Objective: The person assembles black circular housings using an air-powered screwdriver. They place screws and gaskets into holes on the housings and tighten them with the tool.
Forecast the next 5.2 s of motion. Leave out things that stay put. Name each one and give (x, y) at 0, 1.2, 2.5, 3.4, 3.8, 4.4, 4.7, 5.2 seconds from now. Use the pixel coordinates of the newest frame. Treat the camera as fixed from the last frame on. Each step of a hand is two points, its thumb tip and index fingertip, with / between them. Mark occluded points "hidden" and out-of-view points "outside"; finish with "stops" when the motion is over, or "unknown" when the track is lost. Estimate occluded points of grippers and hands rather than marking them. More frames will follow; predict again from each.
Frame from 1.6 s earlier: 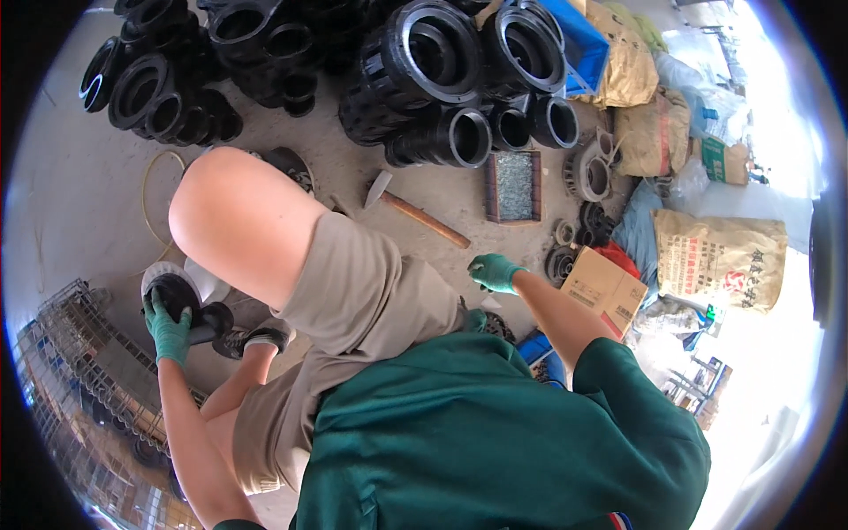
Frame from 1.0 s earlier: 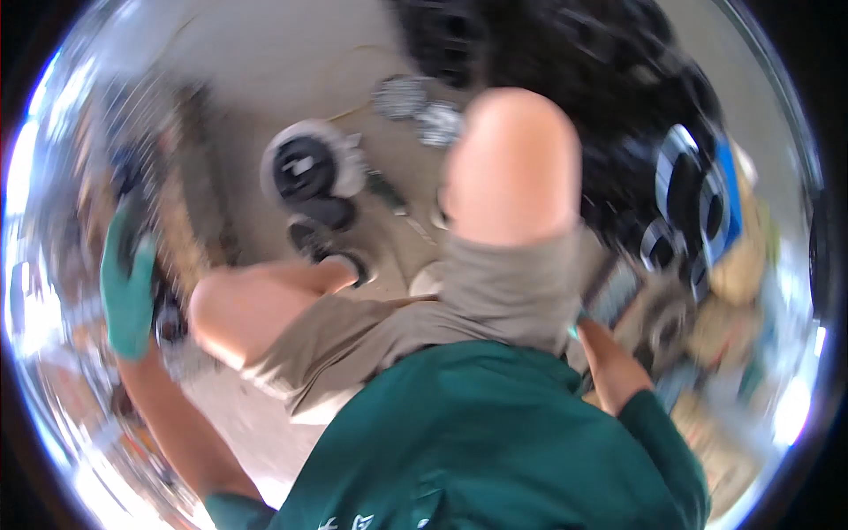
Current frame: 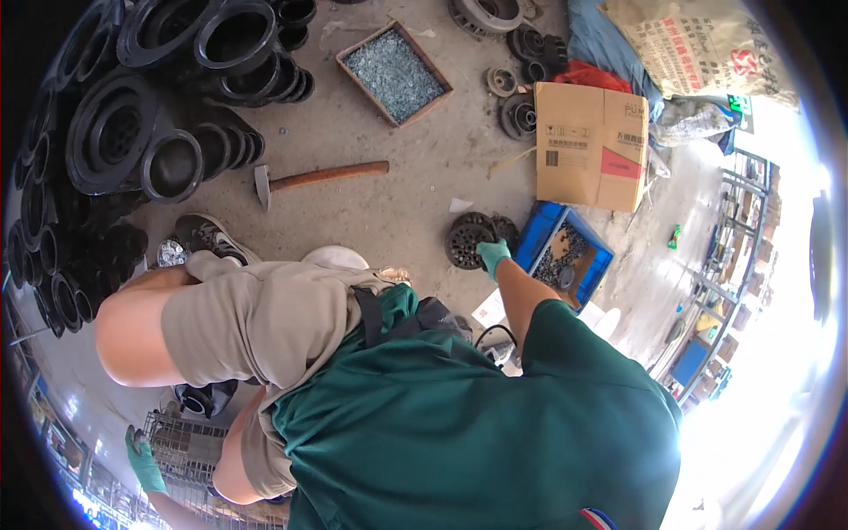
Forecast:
black round perforated cover: (505, 231) (462, 205) (126, 486) (125, 470) (129, 483) (158, 468) (185, 437) (194, 420)
black round perforated cover: (469, 241) (389, 216) hidden hidden hidden hidden hidden hidden
left hand: (144, 434)/(134, 423) (156, 431)/(143, 419) (135, 459)/(127, 456) (139, 436)/(130, 436) (141, 444)/(128, 454) (180, 430)/(160, 448) (216, 422)/(183, 422) (225, 410)/(194, 407)
right hand: (477, 245)/(487, 240) (466, 204)/(463, 197) (100, 452)/(91, 428) (89, 431)/(91, 417) (93, 441)/(94, 422) (135, 422)/(132, 417) (175, 391)/(166, 379) (194, 379)/(182, 362)

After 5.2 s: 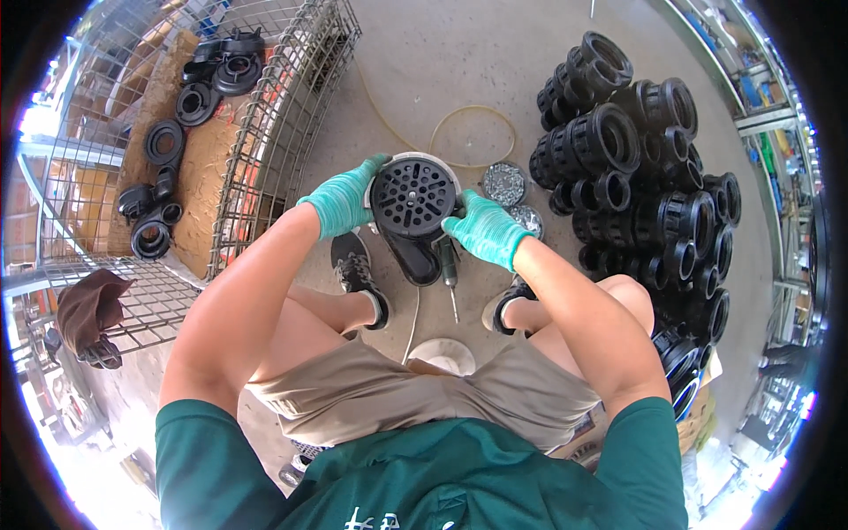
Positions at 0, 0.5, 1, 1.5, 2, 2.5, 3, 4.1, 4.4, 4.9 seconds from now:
black round perforated cover: (413, 197) (417, 202) (418, 202) (415, 202) (416, 202) (418, 202) (431, 203) stops
small silver screws: hidden hidden hidden hidden hidden hidden hidden (513, 188) (519, 161) (492, 186)
left hand: (378, 225)/(388, 163) (384, 226)/(399, 158) (383, 203)/(390, 160) (378, 206)/(385, 165) (382, 204)/(388, 161) (385, 206)/(390, 162) (418, 163)/(428, 110) (417, 173)/(428, 123) (448, 153)/(442, 133) (488, 135)/(515, 170)
right hand: (448, 222)/(462, 205) (448, 220)/(456, 203) (448, 208)/(457, 183) (453, 207)/(455, 181) unknown

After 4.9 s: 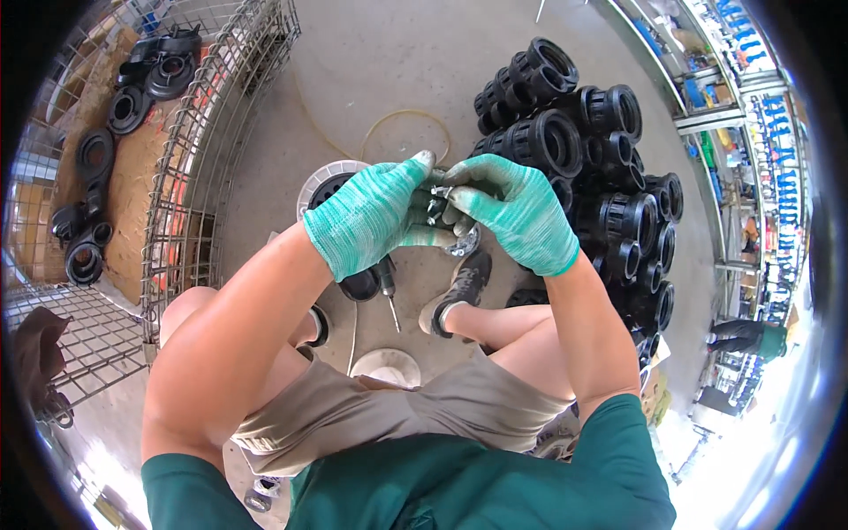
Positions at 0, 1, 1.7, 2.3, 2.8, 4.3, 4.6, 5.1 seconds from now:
small silver screws: (436, 201) hidden hidden (398, 140) (403, 144) (391, 160) (405, 172) (428, 193)
small metal washers: hidden hidden hidden (451, 242) (460, 239) (487, 218) (489, 233) (499, 216)
left hand: (433, 148)/(461, 183) (397, 137)/(403, 140) (400, 140)/(395, 136) (402, 138)/(398, 134) (403, 147)/(404, 137) (391, 160)/(393, 153) (399, 160)/(403, 155) (441, 199)/(438, 186)
right hand: (458, 197)/(448, 181) (446, 243)/(451, 236) (433, 241)/(436, 226) (454, 237)/(454, 228) (459, 234)/(457, 233) (495, 216)/(485, 204) (500, 229)/(486, 222) (503, 221)/(488, 203)

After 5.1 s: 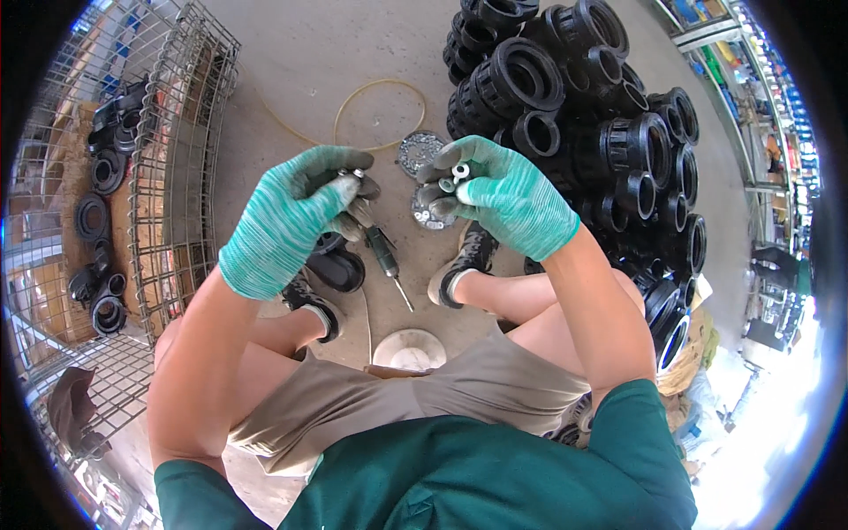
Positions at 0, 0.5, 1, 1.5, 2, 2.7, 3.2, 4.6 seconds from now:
small silver screws: (354, 174) (366, 184) (366, 184) (337, 201) (373, 184) (358, 243) (348, 240) (326, 232)
small metal washers: (454, 176) (405, 188) (380, 179) (382, 189) (413, 209) hidden hidden (357, 188)
left hand: (363, 178)/(370, 161) (363, 186)/(374, 170) (362, 191)/(371, 177) (382, 213)/(371, 192) (370, 191)/(369, 188) (362, 172)/(383, 204) (358, 184)/(371, 179) (331, 181)/(359, 175)
right hand: (459, 181)/(440, 164) (416, 187)/(400, 177) (391, 180)/(385, 167) (392, 184)/(387, 183) (400, 180)/(388, 193) (400, 215)/(359, 193) (373, 205)/(378, 182) (367, 186)/(366, 178)

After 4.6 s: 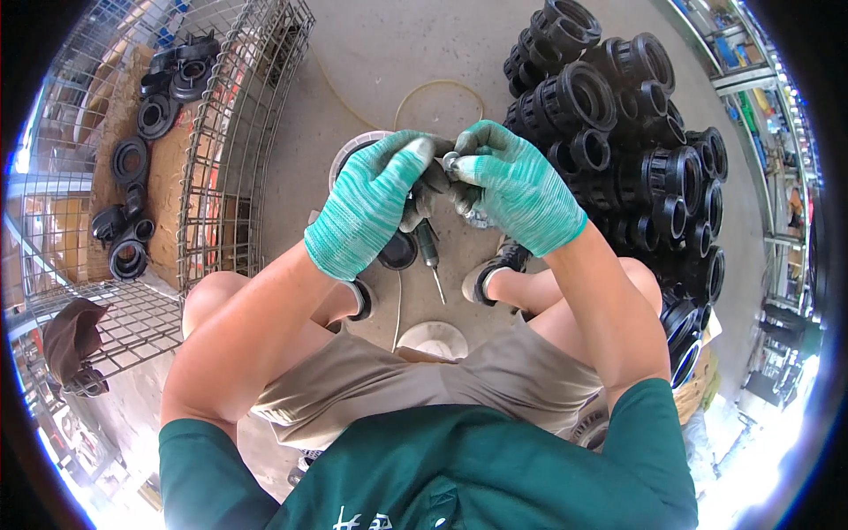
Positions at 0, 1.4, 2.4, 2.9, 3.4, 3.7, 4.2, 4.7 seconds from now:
green air-powered screwdriver: (427, 244) hidden (542, 48) (537, 44) (491, 50) (460, 62) (449, 71) (382, 95)
small silver screws: (413, 196) (339, 104) (373, 160) (370, 149) (364, 150) (376, 149) (376, 152) hidden
left hand: (434, 148)/(450, 152) (330, 106)/(333, 100) (369, 161)/(360, 155) (373, 147)/(365, 143) (360, 158)/(362, 147) (366, 157)/(363, 146) (368, 158)/(364, 148) (372, 173)/(363, 153)
right hand: (461, 161)/(459, 155) (423, 255)/(439, 236) (539, 13)/(527, 13) (530, 15)/(525, 14) (466, 39)/(469, 29) (415, 75)/(427, 47) (404, 87)/(414, 58) (347, 129)/(342, 93)

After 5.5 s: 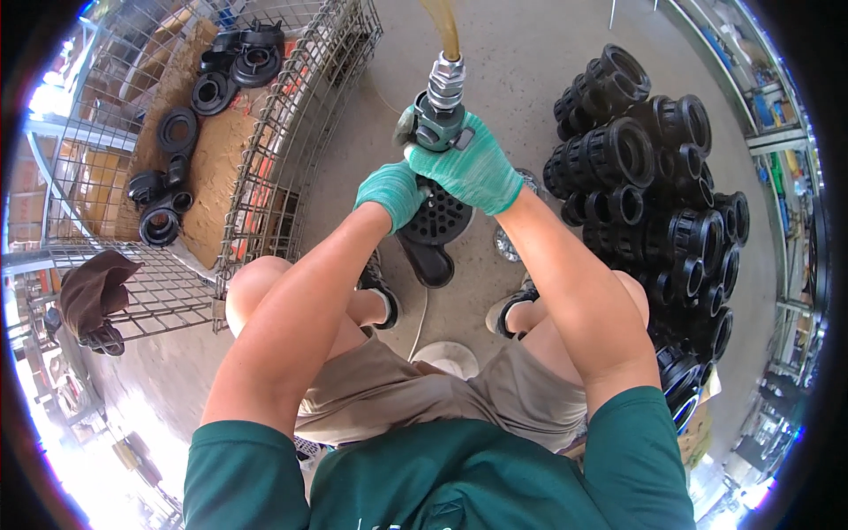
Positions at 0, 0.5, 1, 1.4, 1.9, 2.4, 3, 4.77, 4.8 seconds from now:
green air-powered screwdriver: (437, 123) (464, 97) (561, 124) (541, 140) (548, 142) (499, 166) (483, 162) (593, 146) (602, 143)
small silver screws: hidden hidden (434, 176) (452, 163) (469, 171) (456, 142) hidden hidden hidden
left hand: (425, 189)/(417, 174) (416, 183)/(407, 167) (428, 166)/(453, 148) (448, 155)/(462, 143) (469, 169)/(477, 155) (455, 137)/(463, 128) (472, 150)/(472, 133) (478, 163)/(490, 155) (474, 160)/(482, 148)
right hand: (408, 152)/(404, 128) (426, 124)/(420, 96) (525, 138)/(524, 121) (513, 164)/(511, 149) (520, 161)/(517, 152) (479, 200)/(486, 168) (475, 187)/(484, 161) (560, 153)/(558, 139) (575, 144)/(572, 128)

